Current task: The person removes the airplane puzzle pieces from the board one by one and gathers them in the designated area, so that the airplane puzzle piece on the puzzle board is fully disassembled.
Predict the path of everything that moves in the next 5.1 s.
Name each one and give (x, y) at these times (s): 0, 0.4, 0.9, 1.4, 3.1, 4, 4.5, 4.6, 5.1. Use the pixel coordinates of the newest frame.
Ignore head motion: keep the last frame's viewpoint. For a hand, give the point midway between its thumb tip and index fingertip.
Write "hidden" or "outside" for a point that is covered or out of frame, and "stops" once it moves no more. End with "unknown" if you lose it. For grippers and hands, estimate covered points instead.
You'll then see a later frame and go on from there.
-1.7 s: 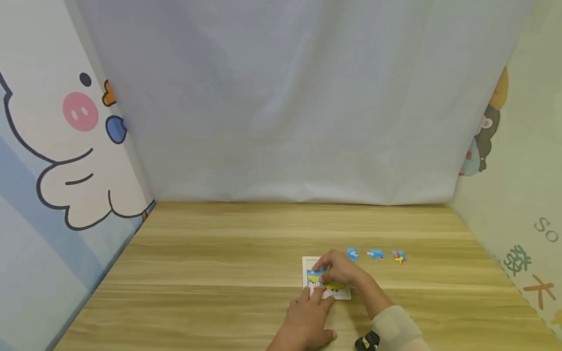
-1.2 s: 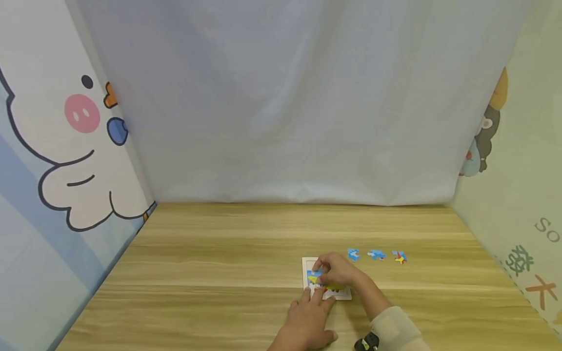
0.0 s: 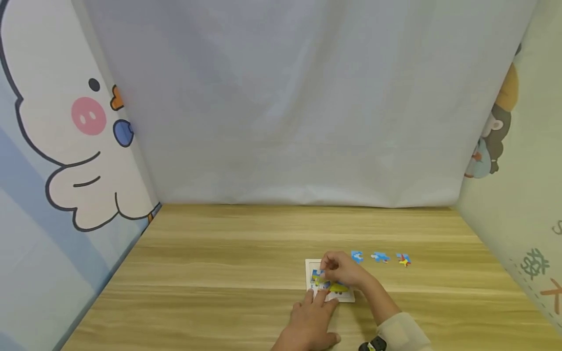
blue and yellow puzzle piece, airplane forehead: (318, 276) (320, 275) (328, 276) (344, 276) (365, 273) stops
right hand: (316, 267) (318, 266) (326, 267) (341, 267) (359, 263) (359, 260) (350, 259) (347, 259) (328, 261)

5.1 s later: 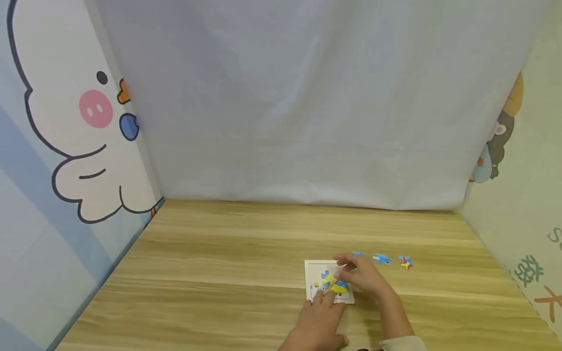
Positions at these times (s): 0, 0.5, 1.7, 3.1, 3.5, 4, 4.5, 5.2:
blue and yellow puzzle piece, airplane body: (328, 279) (329, 278) (328, 277) (350, 270) (364, 267) (381, 272) (387, 275) (385, 274)
left hand: (340, 315) (338, 317) (339, 316) (339, 313) (342, 309) (352, 311) (353, 318) (348, 317)
right hand: (328, 261) (323, 269) (322, 270) (342, 258) (355, 258) (371, 259) (378, 263) (378, 264)

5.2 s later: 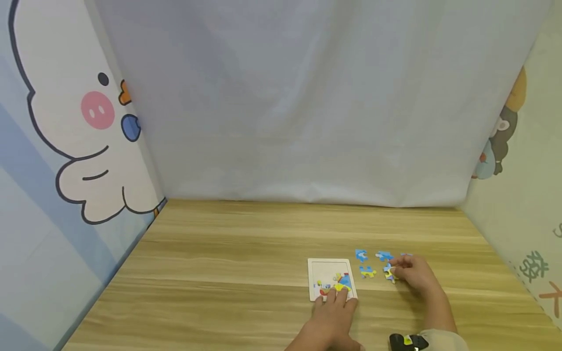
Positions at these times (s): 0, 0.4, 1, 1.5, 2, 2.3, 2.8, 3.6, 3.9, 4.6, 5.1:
right hand: (382, 262) (383, 262) (380, 260) (372, 261) (361, 262) (352, 262) (342, 271) (341, 275) (342, 271) (342, 269) (341, 265)

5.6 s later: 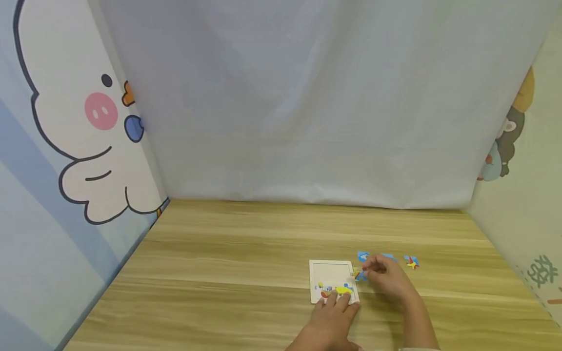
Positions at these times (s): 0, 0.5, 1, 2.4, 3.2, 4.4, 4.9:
blue puzzle piece with red tail tip: (359, 275) (378, 277) (399, 278) (417, 281) hidden (420, 281) (420, 281)
right hand: (356, 264) (372, 265) (392, 268) (411, 268) (376, 265) (324, 271) (318, 277)

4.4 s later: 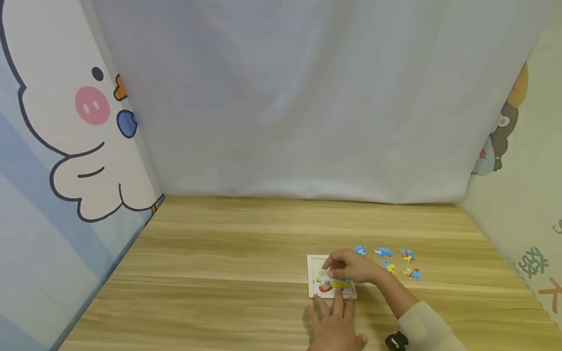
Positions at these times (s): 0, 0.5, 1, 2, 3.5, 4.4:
white puzzle piece with airplane eye and mouth: (320, 285) (320, 285) (321, 285) (320, 281) (368, 285) (373, 290)
right hand: (321, 266) (316, 272) (315, 275) (315, 267) (360, 270) (362, 275)

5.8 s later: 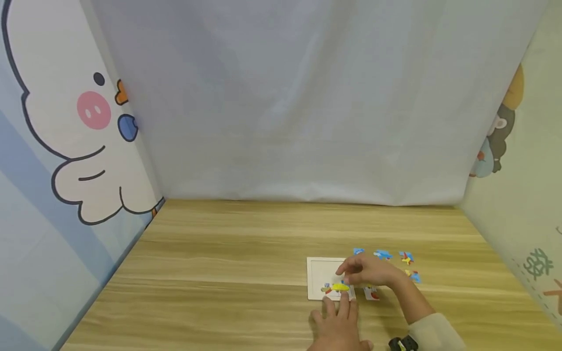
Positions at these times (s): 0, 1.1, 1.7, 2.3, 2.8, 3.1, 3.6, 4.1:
white puzzle piece with airplane cheek and smile: (331, 289) (330, 290) (330, 289) (332, 282) (348, 281) (358, 282) (381, 285) (392, 292)
right hand: (334, 272) (324, 282) (324, 281) (328, 272) (344, 269) (353, 270) (374, 273) (385, 278)

